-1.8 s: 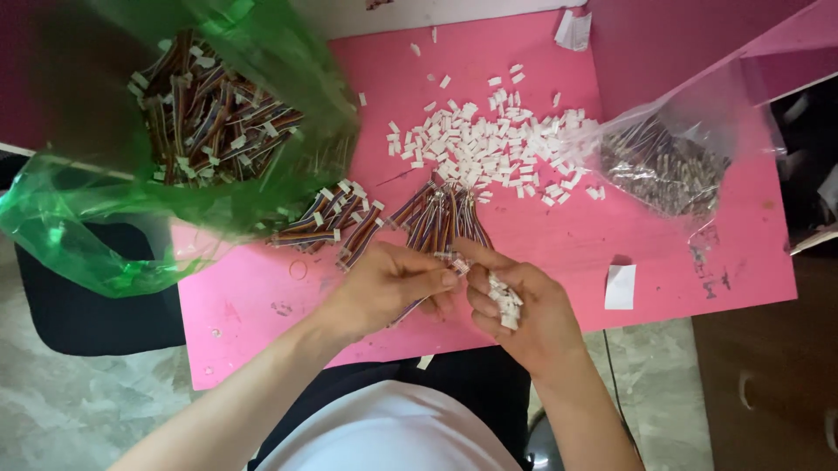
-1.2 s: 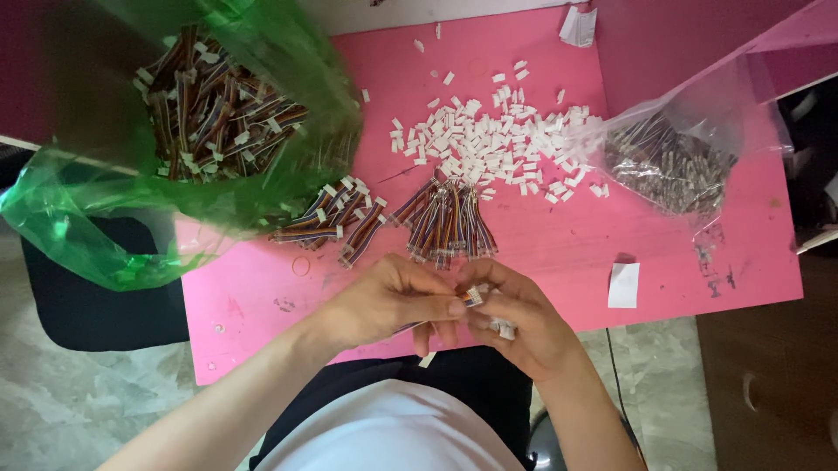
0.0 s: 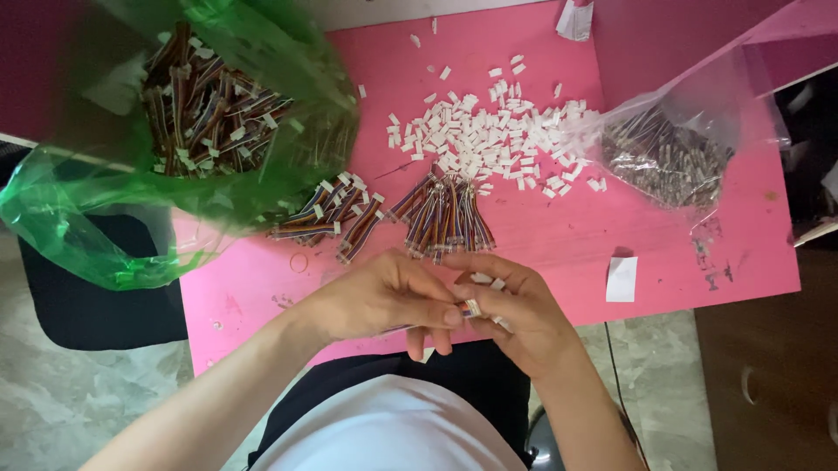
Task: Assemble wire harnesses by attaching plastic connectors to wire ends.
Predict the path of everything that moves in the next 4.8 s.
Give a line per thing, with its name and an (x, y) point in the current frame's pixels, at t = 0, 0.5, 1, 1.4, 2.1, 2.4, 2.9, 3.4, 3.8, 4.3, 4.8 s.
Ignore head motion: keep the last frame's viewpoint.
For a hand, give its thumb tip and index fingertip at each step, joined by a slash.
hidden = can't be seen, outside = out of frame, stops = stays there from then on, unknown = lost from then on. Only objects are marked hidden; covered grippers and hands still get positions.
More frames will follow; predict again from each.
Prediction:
multicolored ribbon wire: (426, 322) (432, 304) (403, 315) (399, 314) (425, 299) (430, 280) (423, 270) (421, 278) (440, 275) stops
handful of white plastic connectors: (495, 304) (501, 324) (515, 321) (514, 320) (516, 315) (500, 292) (489, 287) (482, 290) (498, 317) stops
white plastic connector: (471, 309) (467, 299) (470, 299) (469, 299) (468, 295) (458, 280) (452, 271) (448, 276) (458, 273) (469, 271) (459, 274)
left hand: (453, 316)/(453, 332) (450, 308)/(456, 320) (445, 308)/(443, 323) (444, 307)/(446, 322) (449, 304)/(452, 313) (450, 288)/(443, 301) (439, 283)/(432, 289) (433, 286)/(429, 298) (432, 290)/(431, 268) (431, 288)/(431, 276) (438, 296)/(442, 274)
right hand: (471, 294)/(450, 260) (478, 301)/(452, 275) (488, 298)/(474, 290) (487, 301)/(474, 290) (485, 299)/(475, 285) (462, 291)/(460, 280) (459, 282)/(456, 267) (450, 289)/(445, 274) (470, 277)/(461, 264) (481, 273)/(475, 263) (470, 278)/(461, 265)

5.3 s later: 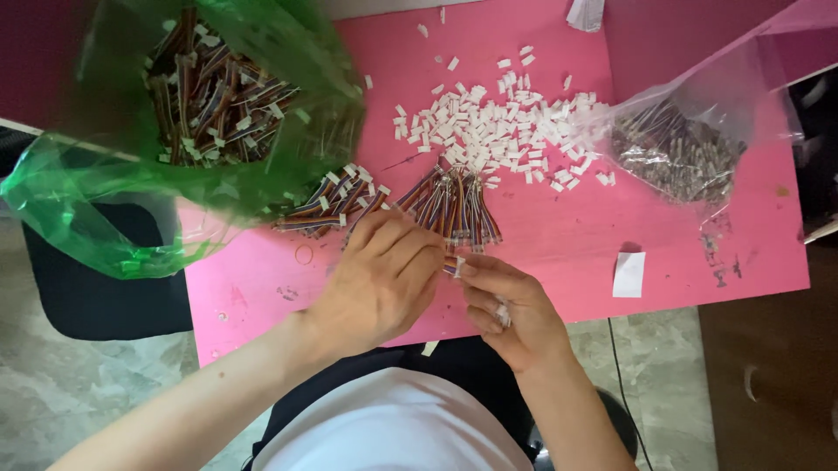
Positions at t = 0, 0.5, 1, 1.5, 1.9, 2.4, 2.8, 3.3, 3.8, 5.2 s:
multicolored ribbon wire: (445, 264) (430, 265) (415, 265) (392, 249) (373, 235) (350, 218) stops
multicolored ribbon wire: hidden hidden hidden hidden hidden (431, 209) (421, 205) (423, 299) (429, 263) (436, 300)
handful of white plastic connectors: (503, 315) (484, 315) (470, 299) (475, 297) (449, 287) (452, 273) (447, 279) (489, 295) (493, 304) (495, 322)
white plastic connector: (460, 266) (443, 267) (431, 268) hidden hidden hidden hidden hidden hidden hidden
white plastic connector: hidden hidden hidden hidden hidden hidden hidden hidden (460, 255) (463, 291)
left hand: (429, 282)/(438, 255) (425, 279)/(430, 260) (407, 274)/(413, 261) (387, 212)/(381, 202) (404, 214)/(389, 190) (412, 253)/(421, 225) (429, 232)/(440, 232) (450, 279)/(462, 288) (448, 269)/(460, 266) (444, 301)/(455, 308)
right hand: (470, 273)/(465, 258) (455, 276)/(453, 262) (443, 278)/(440, 267) (465, 254)/(449, 253) (434, 248)/(418, 252) (436, 233)/(423, 236) (435, 253)/(427, 263) (463, 246)/(445, 249) (474, 242)/(458, 245) (477, 291)/(461, 284)

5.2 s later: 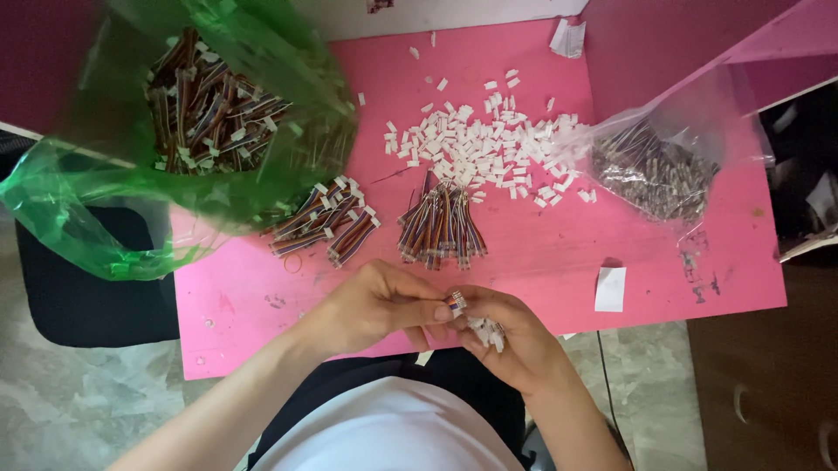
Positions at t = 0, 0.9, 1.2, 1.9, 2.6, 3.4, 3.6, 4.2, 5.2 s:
multicolored ribbon wire: (432, 311) (434, 313) (437, 318) (417, 312) (398, 312) (390, 315) (384, 316) (406, 310) (410, 303)
white plastic connector: (458, 302) (458, 305) (461, 314) (453, 305) (453, 304) (451, 307) (450, 311) (444, 305) (440, 297)
left hand: (440, 312)/(451, 319) (442, 320)/(452, 330) (441, 327)/(451, 333) (429, 313)/(433, 325) (431, 310)/(432, 326) (428, 308)/(433, 321) (423, 308)/(431, 325) (422, 313)/(424, 324) (417, 296)/(421, 305)
right hand: (472, 303)/(456, 296) (466, 313)/(457, 285) (467, 312)/(452, 295) (473, 307)/(461, 291) (471, 307)/(460, 292) (467, 310)/(457, 297) (464, 318)/(455, 304) (461, 309)/(451, 298) (452, 302)/(446, 288)

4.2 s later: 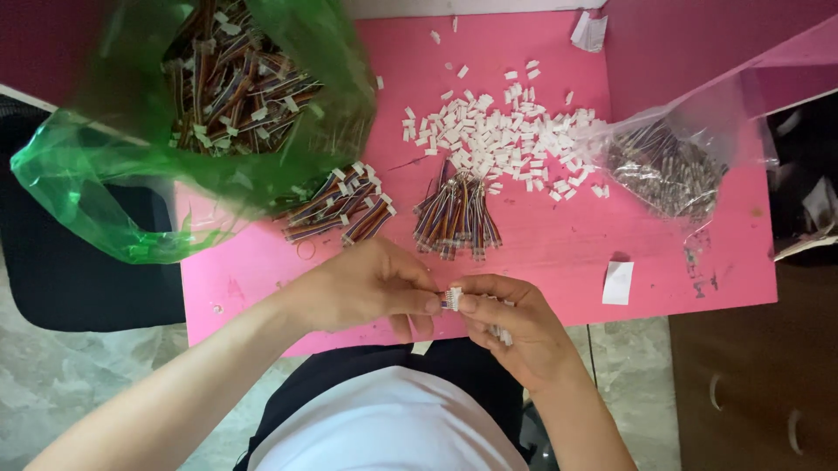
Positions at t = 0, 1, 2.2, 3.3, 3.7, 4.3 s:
multicolored ribbon wire: (422, 302) (426, 295) (356, 235) (366, 227) stops
multicolored ribbon wire: hidden hidden hidden (496, 234) (464, 247) (447, 293)
handful of white plastic connectors: (501, 331) (497, 317) hidden (517, 314) hidden hidden
white plastic connector: (453, 298) (450, 291) (377, 225) hidden hidden hidden
left hand: (434, 306)/(434, 316) (430, 288)/(431, 298) (361, 244)/(367, 233) (491, 252)/(508, 252) (474, 238)/(485, 241) (476, 271)/(481, 289)
right hand: (468, 303)/(457, 292) (461, 296)/(454, 281) (481, 260)/(477, 270) (502, 268)/(500, 279) (466, 292)/(455, 293) (499, 253)/(481, 250)

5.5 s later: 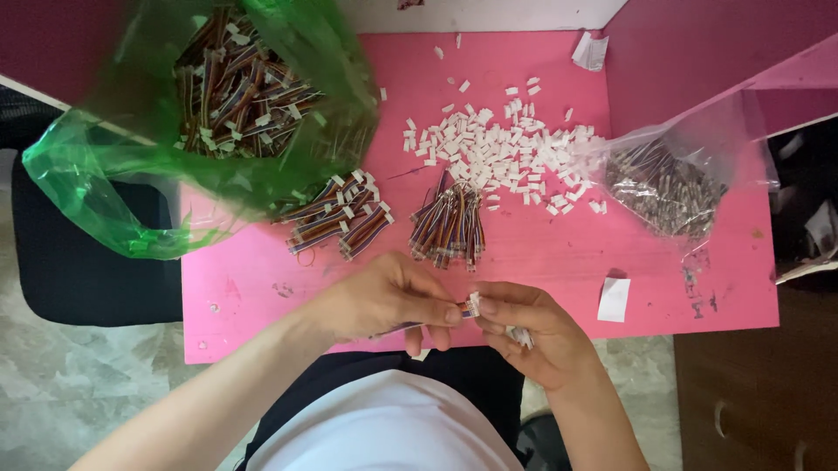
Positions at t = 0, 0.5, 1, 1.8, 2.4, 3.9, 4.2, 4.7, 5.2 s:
multicolored ribbon wire: (412, 323) (441, 308) (410, 314) (442, 304) (443, 289) (376, 240) (372, 228) stops
multicolored ribbon wire: hidden hidden hidden hidden hidden hidden (472, 233) (476, 234) (459, 246)
handful of white plastic connectors: (520, 336) (525, 336) (524, 330) (523, 325) (510, 304) hidden hidden hidden hidden
white plastic connector: (474, 304) (470, 304) (472, 306) (471, 305) (463, 292) (402, 236) (391, 220) hidden hidden
left hand: (453, 314)/(450, 328) (451, 312)/(449, 322) (447, 314)/(447, 328) (452, 310)/(444, 321) (435, 300)/(441, 309) (380, 269)/(393, 249) (375, 238)/(374, 201) (441, 267)/(439, 268) (471, 232)/(484, 242)
right hand: (489, 305)/(476, 296) (488, 306)/(474, 295) (489, 312)/(475, 300) (487, 307)/(475, 294) (468, 300)/(466, 284) (470, 274)/(467, 275) (452, 256)/(469, 253) (479, 252)/(475, 259) (467, 285)/(463, 286)

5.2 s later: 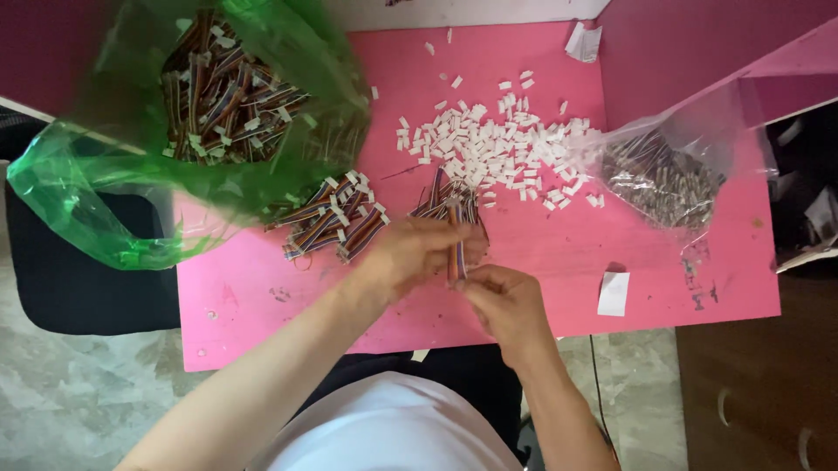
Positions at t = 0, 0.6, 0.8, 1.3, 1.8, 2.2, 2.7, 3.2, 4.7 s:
multicolored ribbon wire: (456, 245) (447, 299) (425, 291) (427, 294) (409, 312) (401, 308) (404, 307) (422, 300) (435, 294)
handful of white plastic connectors: hidden (519, 302) (500, 293) (506, 321) (514, 325) (514, 321) (514, 311) stops
white plastic connector: hidden hidden (465, 249) (467, 283) (466, 297) stops
left hand: (467, 230)/(480, 240) (474, 269)/(487, 284) (453, 259)/(466, 268) (450, 288)/(462, 304) (445, 304)/(447, 318) (444, 303)/(444, 316) (444, 301)/(445, 313) (444, 301)/(442, 316) (452, 302)/(440, 310)
right hand: (464, 284)/(460, 285) (496, 250)/(480, 252) (505, 255)/(475, 242) (481, 292)/(459, 271) (485, 300)/(470, 284) (482, 297)/(469, 279) (480, 297)/(470, 280) (477, 299)/(466, 284) (479, 303)/(472, 288)

